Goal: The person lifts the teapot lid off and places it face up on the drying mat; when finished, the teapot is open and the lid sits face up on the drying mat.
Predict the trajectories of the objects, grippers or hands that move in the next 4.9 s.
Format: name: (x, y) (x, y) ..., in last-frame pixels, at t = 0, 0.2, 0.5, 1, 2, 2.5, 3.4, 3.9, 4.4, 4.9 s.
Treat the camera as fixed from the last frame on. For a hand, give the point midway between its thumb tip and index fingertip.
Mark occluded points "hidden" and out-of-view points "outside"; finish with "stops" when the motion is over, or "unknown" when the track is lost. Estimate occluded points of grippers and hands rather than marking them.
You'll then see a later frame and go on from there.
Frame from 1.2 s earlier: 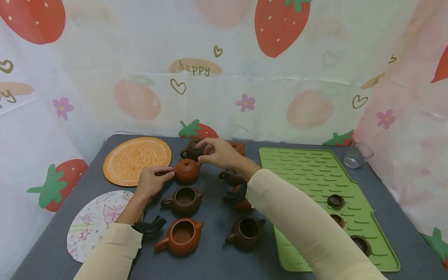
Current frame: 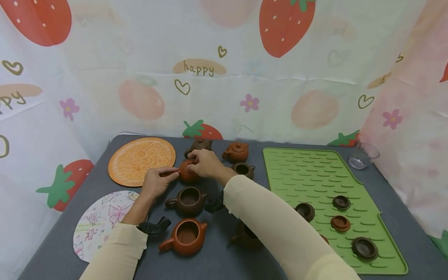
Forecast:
red-brown clay teapot lid: (188, 166) (188, 166) (188, 166) (188, 161) (193, 154) (198, 152) (221, 146) (237, 147) (258, 145) (277, 153)
right hand: (188, 161) (188, 162) (188, 161) (191, 159) (190, 153) (196, 150) (217, 147) (232, 147) (252, 146) (269, 153)

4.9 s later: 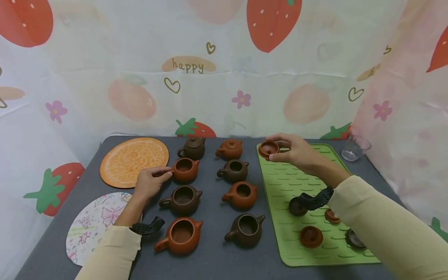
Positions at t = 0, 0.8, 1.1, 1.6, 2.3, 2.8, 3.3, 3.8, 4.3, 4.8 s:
red-brown clay teapot lid: (269, 149) (287, 165) (291, 173) (294, 180) (291, 184) (291, 184) (291, 185) (291, 185) (291, 185) hidden
left hand: (174, 168) (173, 168) (173, 168) (173, 168) (173, 168) (170, 165) (165, 151) (182, 132) (205, 130) (218, 133)
right hand: (261, 149) (278, 164) (282, 171) (285, 176) (282, 179) (283, 174) (285, 161) (273, 142) (250, 134) (236, 136)

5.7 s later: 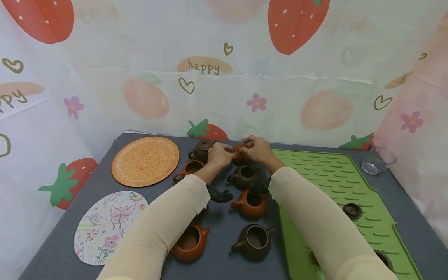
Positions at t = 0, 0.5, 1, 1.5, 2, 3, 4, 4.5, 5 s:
small red-brown clay teapot lid: (242, 148) (241, 148) (242, 146) (243, 146) (244, 144) (250, 139) (278, 141) (296, 146) (307, 154)
right hand: (238, 145) (238, 146) (241, 147) (240, 140) (238, 142) (244, 138) (272, 141) (287, 146) (297, 152)

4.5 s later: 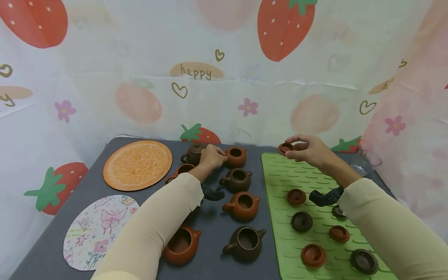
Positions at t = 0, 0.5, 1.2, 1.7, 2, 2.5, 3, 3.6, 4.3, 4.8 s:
small red-brown clay teapot lid: (286, 149) (296, 156) (309, 166) (318, 176) (322, 181) (326, 186) stops
left hand: (225, 156) (224, 156) (224, 156) (224, 156) (224, 156) (224, 156) (224, 156) (223, 152) (207, 132) (190, 136)
right hand: (278, 148) (287, 154) (299, 163) (306, 171) (310, 177) (314, 181) (315, 184) (315, 173) (307, 154) (296, 148)

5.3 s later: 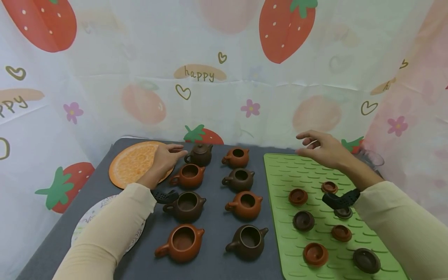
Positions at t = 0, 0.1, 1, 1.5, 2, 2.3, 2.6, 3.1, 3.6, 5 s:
left hand: (186, 148) (185, 150) (187, 156) stops
right hand: (288, 144) (286, 143) (257, 139) (242, 136) (226, 136) (220, 138) (213, 140) (202, 145) stops

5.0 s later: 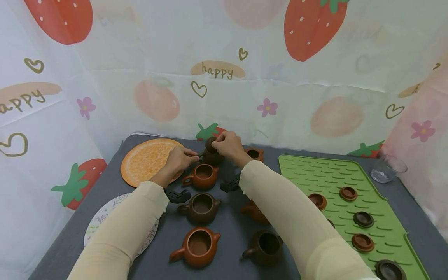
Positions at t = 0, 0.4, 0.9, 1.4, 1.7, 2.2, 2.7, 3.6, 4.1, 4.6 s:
dark brown clay teapot lid: (211, 145) (212, 144) (214, 142) (217, 140) (221, 141) (230, 141) (238, 141) (267, 141) (284, 146) (292, 151)
right hand: (213, 144) (210, 138) (209, 139) (213, 140) (216, 142) (225, 142) (234, 143) (262, 142) (277, 146) (286, 151)

